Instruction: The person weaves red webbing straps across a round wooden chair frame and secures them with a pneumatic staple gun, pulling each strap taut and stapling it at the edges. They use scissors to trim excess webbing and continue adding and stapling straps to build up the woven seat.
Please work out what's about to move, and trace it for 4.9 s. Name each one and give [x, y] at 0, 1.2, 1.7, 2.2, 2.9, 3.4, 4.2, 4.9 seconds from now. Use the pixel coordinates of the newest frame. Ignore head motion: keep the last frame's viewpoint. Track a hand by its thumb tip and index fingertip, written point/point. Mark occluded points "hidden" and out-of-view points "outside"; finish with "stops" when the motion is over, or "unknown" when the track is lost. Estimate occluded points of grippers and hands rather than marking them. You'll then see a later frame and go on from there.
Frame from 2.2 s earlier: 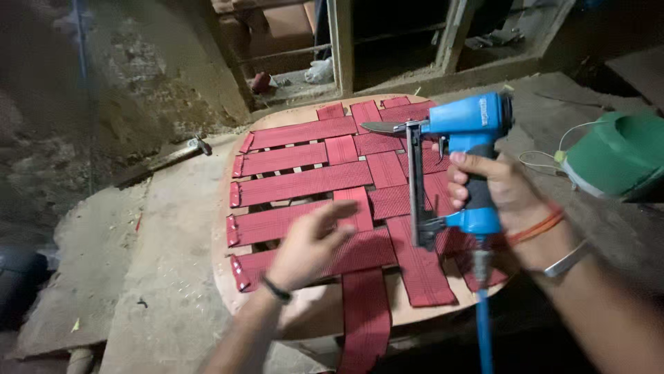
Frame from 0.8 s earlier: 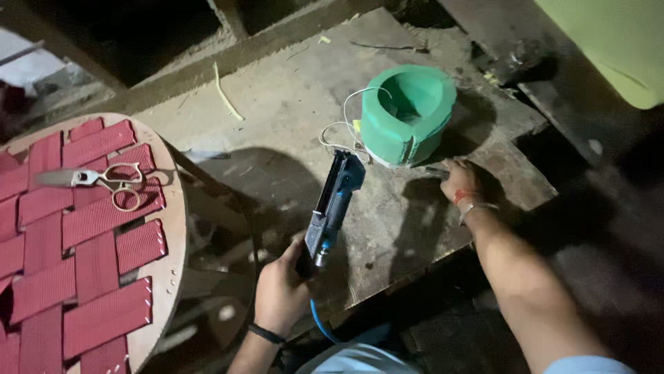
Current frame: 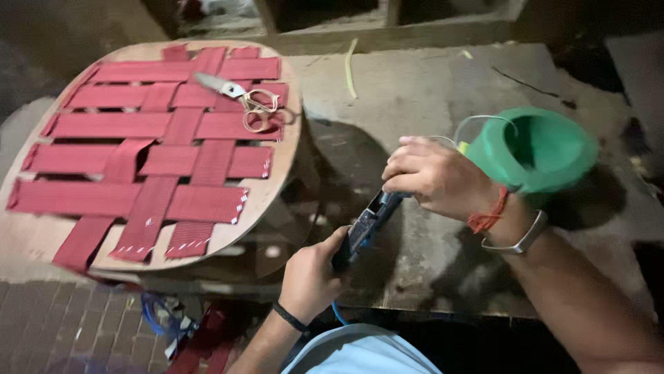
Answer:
blue pneumatic staple gun: [371, 223] [137, 140] [129, 115] [146, 76] [199, 109] [214, 57] [218, 59] [203, 63]
left hand: [342, 274]/[350, 227] [92, 236]/[101, 189] [79, 131]/[132, 137] [117, 83]/[153, 105] [226, 60]/[235, 58] [229, 65]/[232, 59] [207, 41]/[210, 35] [198, 35]/[200, 27]
right hand: [407, 188]/[389, 187] [171, 107]/[173, 122] [123, 103]/[136, 119] [116, 75]/[120, 84] [188, 107]/[197, 110] [202, 55]/[207, 59] [208, 62]/[212, 65] [190, 63]/[196, 67]

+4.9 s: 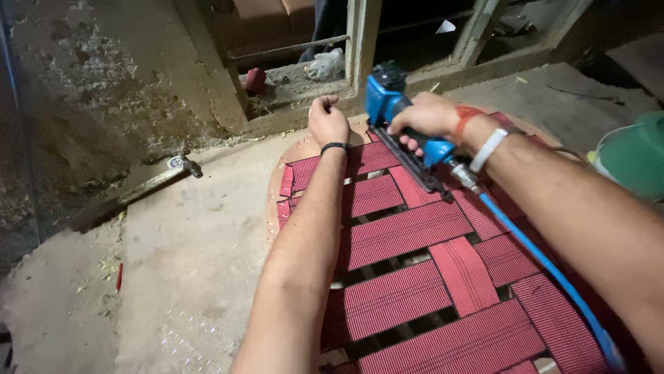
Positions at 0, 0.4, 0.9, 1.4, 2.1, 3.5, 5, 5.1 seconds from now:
blue pneumatic staple gun: [407, 127] [489, 193] [483, 194] [495, 201] stops
loose red webbing strap: outside outside outside outside outside outside [452, 351] [459, 347]
left hand: [329, 104]/[331, 95] [333, 103]/[336, 92] [371, 241]/[360, 218] outside [425, 249]/[467, 263] [461, 309]/[477, 325] [437, 349]/[436, 353] [446, 353]/[444, 357]
right hand: [391, 130]/[395, 133] [498, 223]/[493, 174] [479, 220]/[474, 186] outside [529, 345]/[535, 370] [465, 296]/[458, 239] [505, 301]/[484, 246] [487, 224]/[496, 186]

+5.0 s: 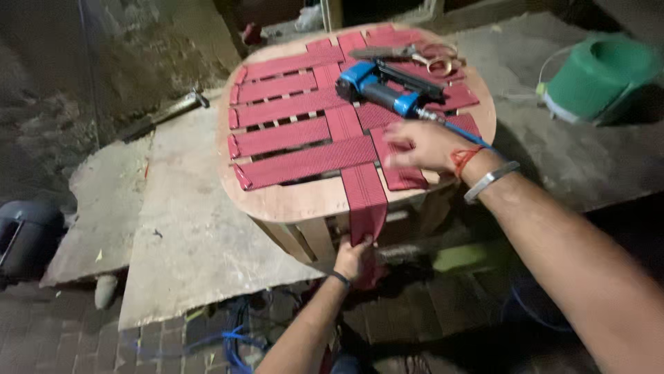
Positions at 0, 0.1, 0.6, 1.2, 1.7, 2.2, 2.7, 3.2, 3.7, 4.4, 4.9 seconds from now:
blue pneumatic staple gun: [386, 89] [384, 91] [409, 123] [432, 186] [414, 191] [433, 149] [420, 120] stops
brass-handled scissors: [407, 54] [407, 54] [407, 54] [407, 54] [407, 54] [407, 54] [407, 54] [398, 51] [474, 139] [416, 189] [405, 191]
loose red webbing strap: [366, 223] [370, 218] [380, 222] [387, 223] [393, 223] [390, 222] [361, 232] [353, 227] [362, 226] [370, 233] [371, 238]
left hand: [369, 238]/[369, 242] [374, 238]/[374, 244] [382, 239]/[385, 245] [387, 236]/[392, 241] [392, 235]/[396, 239] [395, 233]/[404, 242] [363, 228]/[365, 222] [346, 220]/[350, 215] [349, 215]/[359, 212] [358, 222]/[372, 220] [358, 224]/[371, 218]
right hand: [389, 166]/[385, 132] [392, 118]/[399, 86] [408, 144]/[418, 130] [423, 206]/[441, 209] [412, 211]/[418, 211] [431, 173]/[435, 157] [420, 97]/[413, 84] [413, 67]/[409, 60] [485, 173]/[506, 148] [439, 217]/[457, 192] [434, 213]/[445, 186]

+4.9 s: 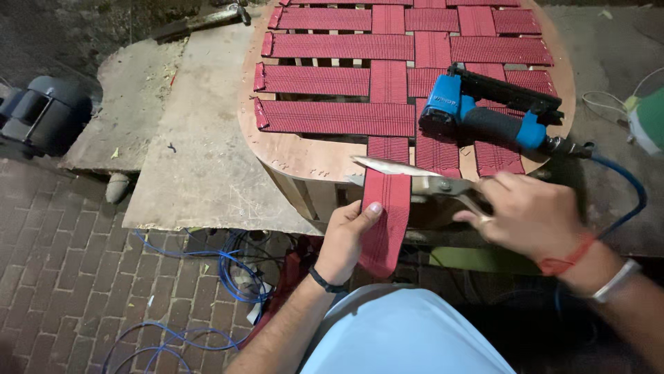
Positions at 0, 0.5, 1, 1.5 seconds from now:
brass-handled scissors: [438, 185] [478, 113] [495, 36] [488, 40]
loose red webbing strap: [384, 223] [363, 204] [331, 186] [363, 176]
left hand: [375, 205]/[391, 201] [348, 195]/[360, 194] [319, 163]/[322, 148] [359, 114]/[355, 101]
right hand: [461, 217]/[485, 191] [488, 155]/[514, 144] [493, 70]/[507, 48] [368, 149]/[375, 125]

